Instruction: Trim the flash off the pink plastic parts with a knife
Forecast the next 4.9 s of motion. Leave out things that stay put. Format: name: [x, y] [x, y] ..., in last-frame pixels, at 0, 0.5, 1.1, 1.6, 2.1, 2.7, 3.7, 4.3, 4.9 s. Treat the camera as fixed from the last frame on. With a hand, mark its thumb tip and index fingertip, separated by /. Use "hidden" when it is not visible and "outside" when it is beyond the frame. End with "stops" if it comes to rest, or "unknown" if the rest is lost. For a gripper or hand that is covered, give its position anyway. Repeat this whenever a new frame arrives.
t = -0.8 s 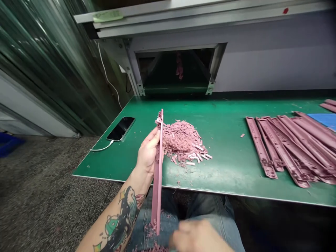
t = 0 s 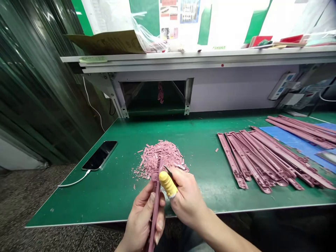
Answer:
red-handled knife: [171, 175] [170, 180] [171, 182] [169, 240] [171, 215] [186, 219] [172, 219] [167, 210] [172, 219]
long pink plastic part: [155, 209] [155, 211] [144, 209] [96, 189] [67, 196] [118, 192] hidden [135, 230] [117, 176]
left hand: [156, 193]/[158, 182] [156, 195]/[157, 186] [143, 178]/[145, 169] [99, 220]/[108, 191] [37, 199]/[71, 167] [135, 201]/[121, 181] unknown
right hand: [160, 177]/[168, 190] [162, 180]/[174, 195] [178, 193]/[162, 179] [157, 240]/[150, 240] [171, 217]/[161, 218] [160, 224]/[163, 226] [166, 219]/[177, 224] [165, 206]/[172, 215] [161, 231]/[173, 221]

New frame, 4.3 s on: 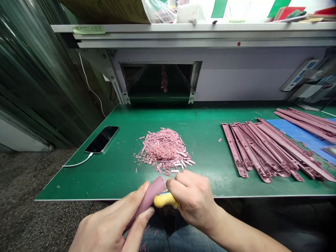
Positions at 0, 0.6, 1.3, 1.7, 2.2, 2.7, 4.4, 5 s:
red-handled knife: [169, 192] [173, 201] [172, 204] [161, 202] [154, 226] [167, 242] [206, 178] [205, 177]
long pink plastic part: [138, 209] [118, 157] [131, 181] [141, 177] [142, 175] [138, 172] [192, 152] [192, 154]
left hand: [148, 217]/[154, 186] [135, 203]/[158, 195] [136, 165]/[140, 163] [144, 156]/[146, 156] [139, 157]/[151, 150] [140, 156]/[145, 154] [165, 191]/[166, 199] [173, 194]/[176, 206]
right hand: [167, 188]/[174, 197] [163, 211]/[174, 202] [166, 217]/[163, 206] [139, 243]/[159, 225] outside/[155, 233] outside/[155, 231] [187, 175]/[181, 169] [191, 175]/[184, 166]

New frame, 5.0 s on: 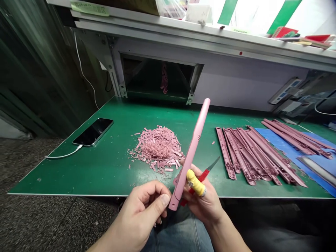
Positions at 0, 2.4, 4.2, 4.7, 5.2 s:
red-handled knife: [203, 177] [220, 72] [197, 173] [189, 173] [194, 165]
left hand: [170, 193]/[171, 205] [158, 148]/[146, 121] unknown
right hand: [189, 175]/[182, 165] [195, 81]/[196, 83] [184, 180]/[180, 170] [185, 175]/[179, 173] [190, 174]/[182, 168]

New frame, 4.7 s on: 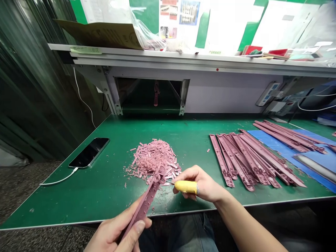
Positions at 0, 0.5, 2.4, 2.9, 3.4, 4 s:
red-handled knife: [181, 185] [184, 177] [175, 176] [172, 178] [172, 176] [172, 175]
long pink plastic part: hidden hidden [147, 213] [149, 221] [132, 203] [149, 216]
right hand: [177, 188]/[173, 186] [179, 187]/[175, 182] [174, 181]/[167, 184] [158, 188]/[172, 184] outside [158, 181]/[172, 176]

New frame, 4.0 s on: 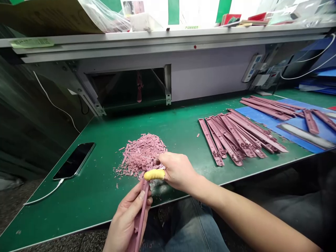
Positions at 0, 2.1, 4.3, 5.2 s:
red-handled knife: [162, 168] [173, 203] [148, 204] [149, 213]
long pink plastic part: [141, 213] hidden [46, 243] hidden
right hand: [146, 177]/[162, 169] [175, 210]/[165, 194] [150, 219]/[140, 212] [147, 212]/[156, 214]

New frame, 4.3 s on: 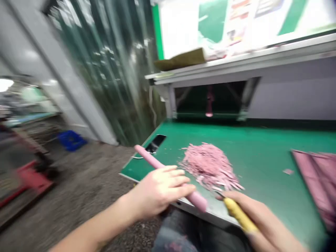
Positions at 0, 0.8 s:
red-handled knife: [227, 200] [227, 207]
right hand: [229, 212]/[217, 201] [231, 203]/[230, 214]

